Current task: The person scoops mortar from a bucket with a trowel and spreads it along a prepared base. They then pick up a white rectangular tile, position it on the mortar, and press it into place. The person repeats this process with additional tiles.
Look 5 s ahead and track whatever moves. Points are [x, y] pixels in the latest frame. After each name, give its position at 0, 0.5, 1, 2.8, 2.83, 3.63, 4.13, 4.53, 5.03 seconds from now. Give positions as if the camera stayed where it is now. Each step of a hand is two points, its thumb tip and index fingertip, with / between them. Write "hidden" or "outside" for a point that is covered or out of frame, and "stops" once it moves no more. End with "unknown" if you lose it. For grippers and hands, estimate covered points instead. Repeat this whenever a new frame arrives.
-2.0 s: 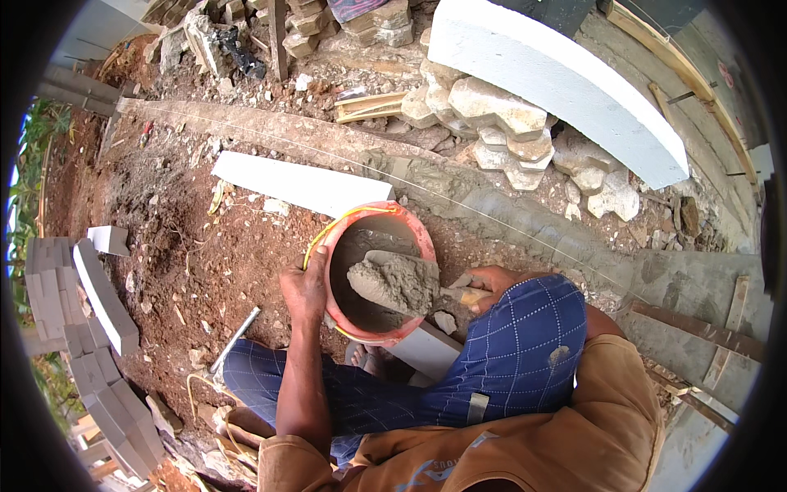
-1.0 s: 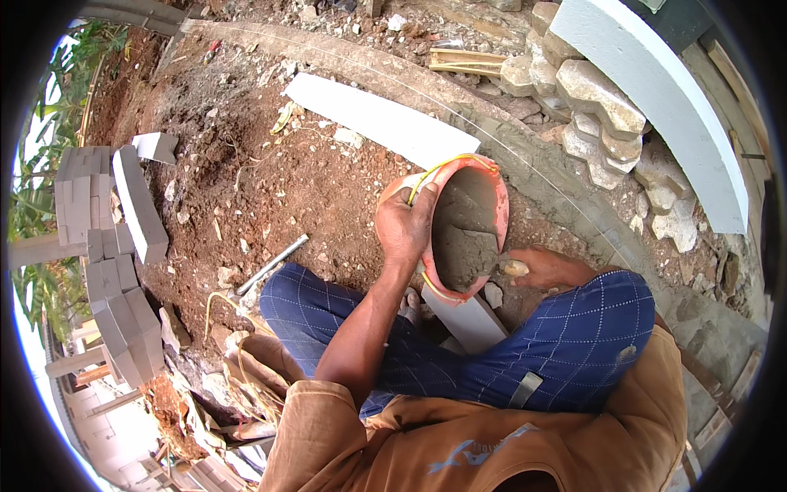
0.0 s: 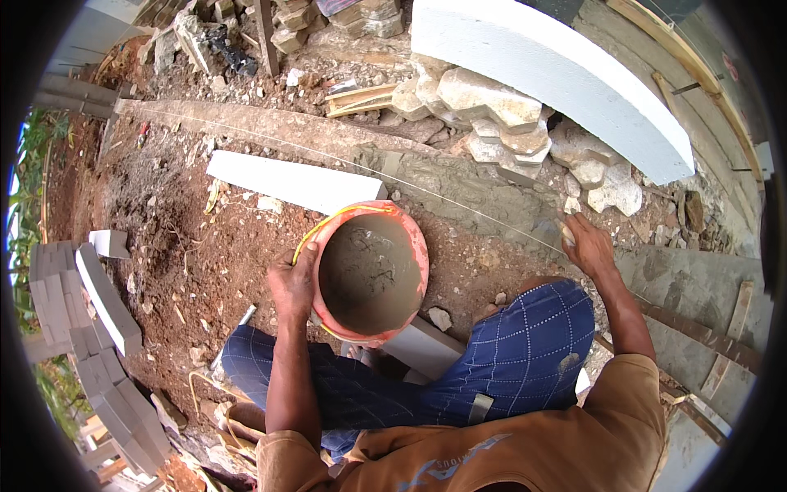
trowel with wooden handle: [541, 200] [403, 276] [402, 296] [410, 287] [410, 289] [613, 254] [423, 226] [378, 239] [402, 267]
left hand: [310, 241]/[315, 257] [335, 244]/[340, 256] [339, 246]/[345, 252] [359, 248]/[363, 263] [359, 248]/[361, 261] [313, 246]/[323, 260] [339, 247]/[336, 259] [342, 252]/[337, 260] [362, 256]/[355, 252]
right hand: [565, 242]/[566, 218] [440, 280]/[429, 271] [436, 318]/[425, 306] [438, 307]/[428, 289] [439, 311]/[428, 292] [615, 281]/[615, 257] [482, 250]/[471, 235] [412, 255]/[401, 243] [439, 279]/[427, 266]

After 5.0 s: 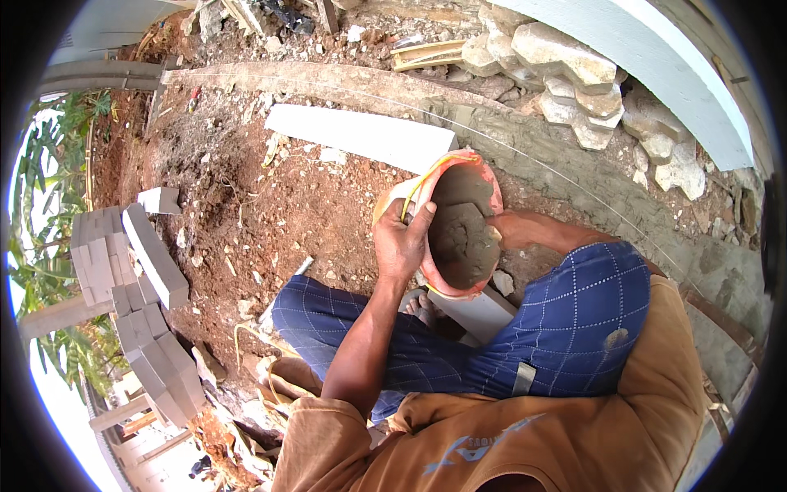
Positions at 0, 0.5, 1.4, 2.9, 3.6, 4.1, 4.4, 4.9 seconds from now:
trowel with wooden handle: [469, 225] [483, 238] [623, 194] [459, 244] [488, 221] [704, 279] [683, 280] [676, 275]
left hand: [433, 205]/[424, 202] [414, 202]/[409, 203] [410, 196]/[401, 207] [429, 224]/[414, 210] [395, 217]/[386, 206] [397, 218]/[390, 214] [398, 214]/[390, 207] [416, 206]/[412, 193]
right hand: [505, 240]/[494, 226] [536, 278]/[525, 255] [654, 234]/[645, 207] [488, 266]/[477, 248] [536, 263]/[527, 234] [703, 305]/[710, 288] [663, 333]/[671, 323] [660, 293]/[662, 298]

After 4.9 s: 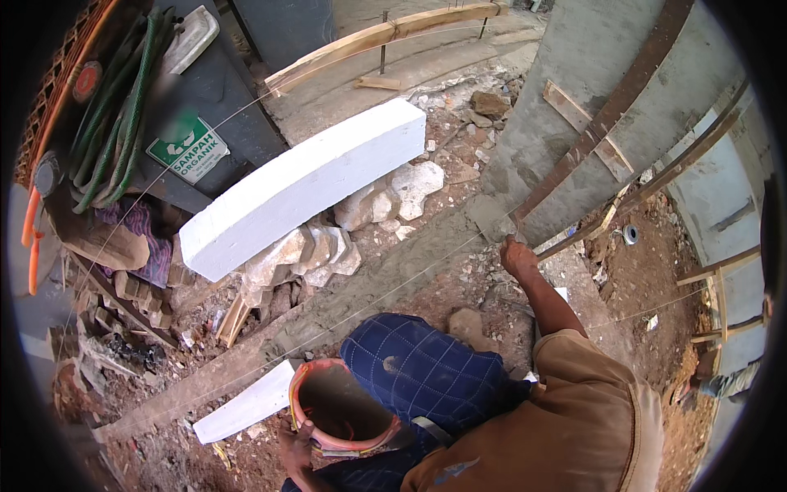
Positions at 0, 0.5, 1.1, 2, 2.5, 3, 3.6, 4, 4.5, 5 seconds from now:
orange mortar bucket with yellow handle: [343, 406] [341, 408] [338, 405] [337, 405] [334, 400] [293, 433] [269, 462] [248, 446] stops
trowel with wooden handle: [494, 225] [476, 236] [469, 259] [457, 298] [449, 276] [484, 257] [478, 287] [492, 305] stops
left hand: [310, 420]/[303, 415] [312, 421]/[304, 416] [314, 422]/[305, 420] [316, 421]/[306, 417] [307, 419]/[301, 414] [246, 467]/[254, 469] outside [203, 463]/[184, 463] [181, 272]/[178, 281] [177, 261]/[195, 253]
right hand: [501, 249]/[509, 245] [488, 247]/[490, 255] [409, 310]/[414, 307] [450, 284]/[447, 295] [475, 295]/[475, 280] [492, 267]/[496, 265] [500, 307]/[502, 292] [470, 272]/[466, 253] [419, 102]/[430, 101] [413, 110]/[408, 122]

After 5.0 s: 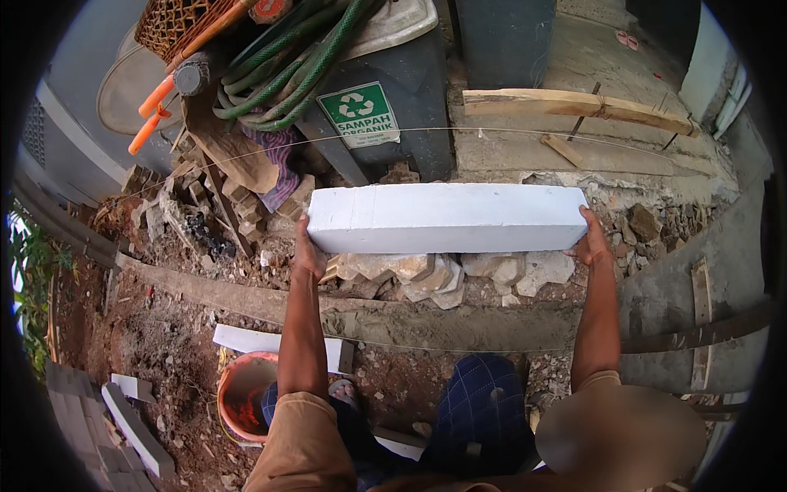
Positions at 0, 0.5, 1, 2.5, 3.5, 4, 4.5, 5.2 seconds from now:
large white rectangular block: [448, 218] [493, 305] [509, 321] [511, 339] [528, 325] [522, 320] [516, 332] [443, 223]
left hand: [303, 212]/[323, 211] [331, 288]/[355, 284] [389, 313]/[399, 311] [418, 317]/[408, 324] [460, 324]/[465, 288] [386, 290]/[392, 303] [413, 307]/[430, 319] [275, 213]/[302, 212]
right hand: [586, 205]/[574, 209] [637, 297]/[627, 292] [617, 293]/[627, 302] [586, 361]/[600, 354] [519, 391]/[534, 385] [593, 323]/[613, 321] [609, 306]/[618, 317] [576, 185]/[593, 201]

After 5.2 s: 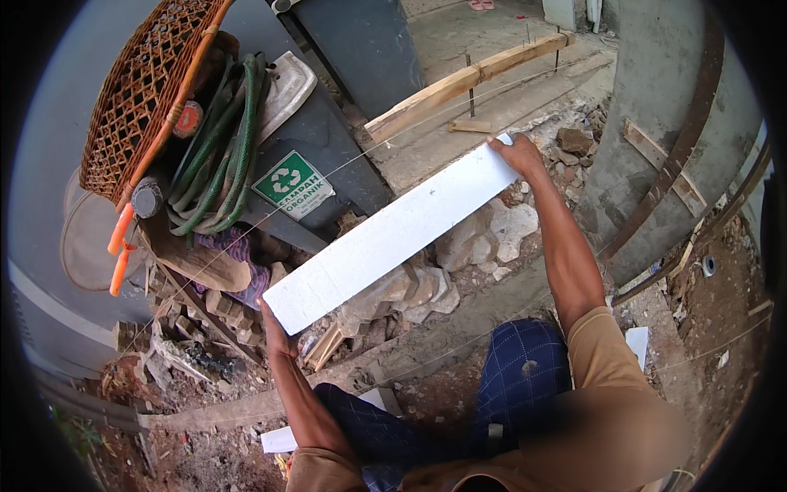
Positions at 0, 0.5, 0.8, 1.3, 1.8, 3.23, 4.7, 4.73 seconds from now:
trowel with wooden handle: [574, 345] [574, 345] [574, 345] [568, 344] [562, 340] outside [618, 337] [610, 320]
large white rectangular block: [393, 234] [368, 250] [388, 240] stops
left hand: [255, 302]/[277, 294] [247, 318]/[264, 308] [241, 315]/[251, 309] [338, 272]/[319, 254] [352, 265]/[333, 248] [353, 250]/[337, 226] [341, 258]/[322, 233] [338, 262]/[319, 237]
right hand: [485, 144]/[508, 148] [468, 198]/[484, 182] [478, 246]/[492, 224] [580, 365]/[583, 362] [578, 358]/[583, 352] outside [591, 393]/[594, 384] [592, 364]/[592, 356]

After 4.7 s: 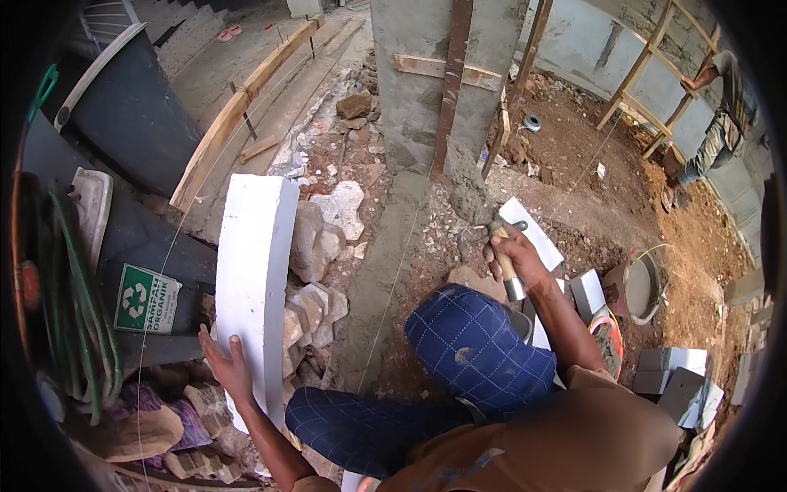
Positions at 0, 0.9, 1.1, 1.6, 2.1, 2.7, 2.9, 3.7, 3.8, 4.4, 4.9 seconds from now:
trowel with wooden handle: [477, 204] [434, 193] [423, 189] [487, 239] [600, 371] [596, 370] [597, 375] [587, 298] [544, 261] [443, 210] [420, 234]
left hand: [228, 340]/[197, 331] [247, 337]/[208, 336] [251, 340]/[215, 337] [252, 315]/[210, 300] [253, 307]/[218, 286] [253, 310]/[215, 289] [254, 310]/[216, 289] [274, 317]/[224, 291] [276, 315]/[226, 290] [251, 340]/[207, 335] [253, 323]/[214, 317]
right hand: [493, 244]/[487, 239] [457, 216]/[459, 211] [435, 205]/[437, 206] [518, 265]/[521, 257] [603, 406]/[604, 403] [586, 391]/[583, 394] [589, 401]/[586, 402] [586, 331]/[586, 330] [550, 300]/[550, 296] [459, 226]/[454, 236] [438, 243]/[442, 237]

